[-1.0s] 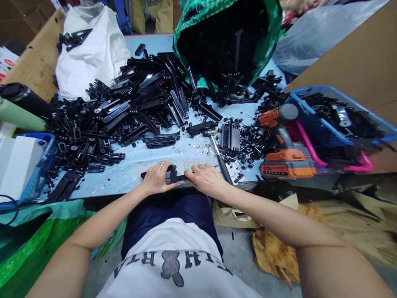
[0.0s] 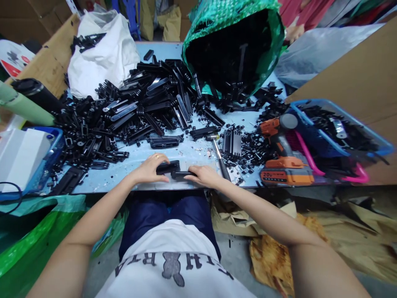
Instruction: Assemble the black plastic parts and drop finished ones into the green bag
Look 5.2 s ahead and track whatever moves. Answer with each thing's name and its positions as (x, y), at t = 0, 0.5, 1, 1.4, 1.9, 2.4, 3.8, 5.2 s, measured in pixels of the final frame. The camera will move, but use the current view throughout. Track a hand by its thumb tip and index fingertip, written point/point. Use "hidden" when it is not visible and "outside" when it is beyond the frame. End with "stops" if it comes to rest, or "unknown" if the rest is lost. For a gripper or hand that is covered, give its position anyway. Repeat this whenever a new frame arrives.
small hammer with black grip: (220, 158) (220, 158) (220, 158) (222, 158) (196, 182) (215, 166) stops
black plastic slotted strip: (182, 175) (182, 165) (188, 166) (194, 167) (194, 169) (182, 174) (195, 177) (195, 177)
left hand: (171, 177)/(171, 164) (159, 166)/(161, 165) (172, 172)/(169, 154) (208, 195)/(201, 167) (207, 198)/(199, 168) (172, 181)/(167, 169) (144, 172)/(146, 171) (157, 182)/(155, 186)
right hand: (186, 178)/(191, 175) (181, 162)/(186, 168) (193, 158)/(197, 155) (225, 162)/(227, 162) (205, 185)/(205, 194) (183, 177)/(184, 170) (195, 141)/(195, 138) (152, 181)/(145, 172)

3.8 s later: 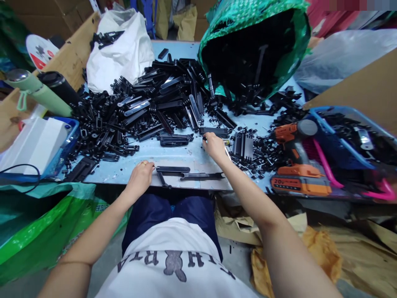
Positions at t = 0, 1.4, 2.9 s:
black plastic hinged bar: (172, 170) (171, 170) (182, 174)
black plastic slotted strip: (202, 176) (202, 176) (196, 181)
left hand: (152, 168)/(154, 167) (163, 178)/(161, 182) (183, 177)/(173, 175)
right hand: (204, 140)/(204, 138) (159, 176)/(153, 168) (197, 187)/(208, 182)

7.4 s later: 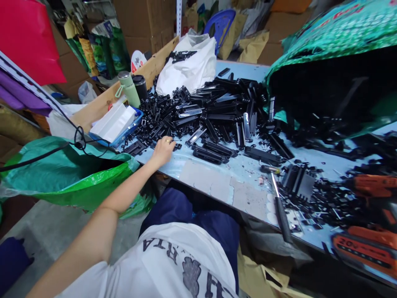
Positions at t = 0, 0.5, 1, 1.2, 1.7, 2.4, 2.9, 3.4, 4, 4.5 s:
short black plastic link: (175, 146) (173, 142) (205, 174) (208, 172) (207, 169) (218, 172) (224, 166) (209, 175) stops
long black plastic bar: (280, 146) (280, 146) (280, 146) (280, 146) (270, 145) (232, 181) (231, 172) (224, 180) (226, 173) (224, 174)
left hand: (172, 147)/(177, 145) (169, 142)/(172, 143) (201, 176)/(203, 174) (202, 176)/(204, 173) (206, 175)/(208, 170) (220, 174)/(224, 166) (223, 168)/(228, 160) (210, 178)/(211, 165) (207, 179)/(211, 170) (207, 180)/(210, 171)

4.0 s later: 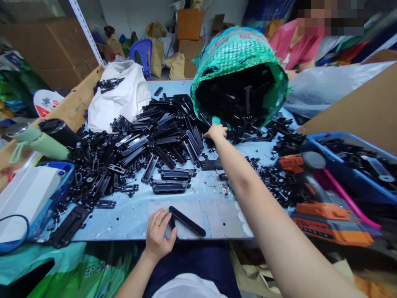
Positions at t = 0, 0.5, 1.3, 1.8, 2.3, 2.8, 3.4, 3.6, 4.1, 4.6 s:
short black plastic link: (171, 223) (172, 226) (173, 227) hidden hidden hidden hidden hidden (176, 233) (176, 233)
long black plastic bar: (187, 221) (184, 227) (191, 225) (181, 233) (178, 242) (177, 247) (193, 244) (193, 244) (193, 244) (180, 247)
black plastic slotted strip: hidden hidden hidden (264, 160) (207, 248) (206, 248) (239, 239) (238, 241) (238, 241) (206, 242)
left hand: (173, 227)/(173, 216) (174, 230)/(173, 218) (175, 229)/(175, 217) (183, 221)/(189, 215) (198, 242)/(194, 222) (195, 240)/(189, 223) (240, 190)/(241, 189) (243, 188)/(244, 187) (174, 209)/(171, 212) (165, 223)/(161, 223)
right hand: (203, 136)/(214, 127) (220, 147)/(231, 136) (243, 147)/(255, 136) (254, 170)/(260, 162) (207, 245)/(212, 235) (206, 240)/(209, 229) (243, 237)/(238, 228) (275, 222)/(267, 215) (273, 210)/(270, 206) (207, 219)/(206, 214)

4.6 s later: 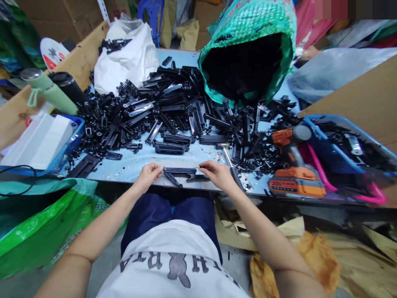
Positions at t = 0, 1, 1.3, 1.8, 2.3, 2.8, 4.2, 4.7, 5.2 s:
long black plastic bar: (179, 171) (186, 171) (181, 171) (181, 172) (203, 250) (172, 161) (173, 152) stops
black plastic slotted strip: (198, 176) (197, 174) (201, 177) (200, 177) (221, 250) (183, 164) hidden hidden hidden
long black plastic bar: (213, 140) (213, 140) (213, 140) (213, 140) (213, 140) (220, 139) (187, 167) (184, 167) (183, 168)
left hand: (166, 167)/(162, 170) (186, 178)/(184, 166) (195, 182)/(191, 171) (192, 182)/(190, 170) (184, 230)/(196, 226) (180, 169)/(181, 158) (168, 164)/(171, 156) (175, 166)/(177, 155) (173, 159)/(178, 156)
right hand: (201, 169)/(200, 167) (196, 171)/(193, 170) (199, 181)/(195, 170) (200, 182)/(197, 172) (227, 250)/(202, 221) (198, 127)/(202, 126) (186, 170)/(183, 160) (184, 165)/(179, 152) (183, 165)/(180, 152)

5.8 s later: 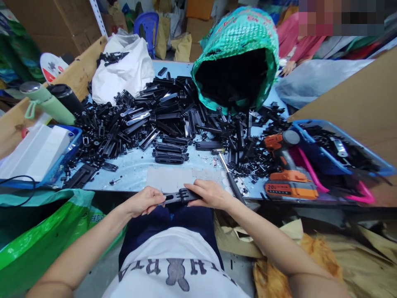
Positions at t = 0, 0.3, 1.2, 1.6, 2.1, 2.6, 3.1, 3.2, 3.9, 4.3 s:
long black plastic bar: (192, 195) (219, 181) (302, 142) (300, 116) (191, 172) (185, 177) (181, 176) (181, 173) (182, 170) (182, 180)
short black plastic link: (172, 197) (151, 186) hidden hidden hidden hidden hidden hidden hidden hidden
short black plastic link: hidden hidden hidden hidden hidden (107, 152) (147, 159) (165, 163) (174, 165) hidden
left hand: (169, 196)/(165, 206) (149, 193)/(143, 202) (174, 192)/(173, 178) (136, 183)/(135, 174) (107, 182)/(110, 177) (121, 152)/(118, 151) (154, 157)/(153, 159) (167, 164)/(167, 160) (175, 166)/(177, 155) (180, 182)/(189, 175)
right hand: (188, 205)/(183, 186) (209, 189)/(212, 180) (289, 144)/(300, 139) (282, 122)/(299, 110) (189, 177)/(187, 167) (181, 181)/(181, 172) (177, 168)/(174, 161) (179, 164)/(175, 156) (177, 171)/(177, 155) (206, 132)/(205, 124)

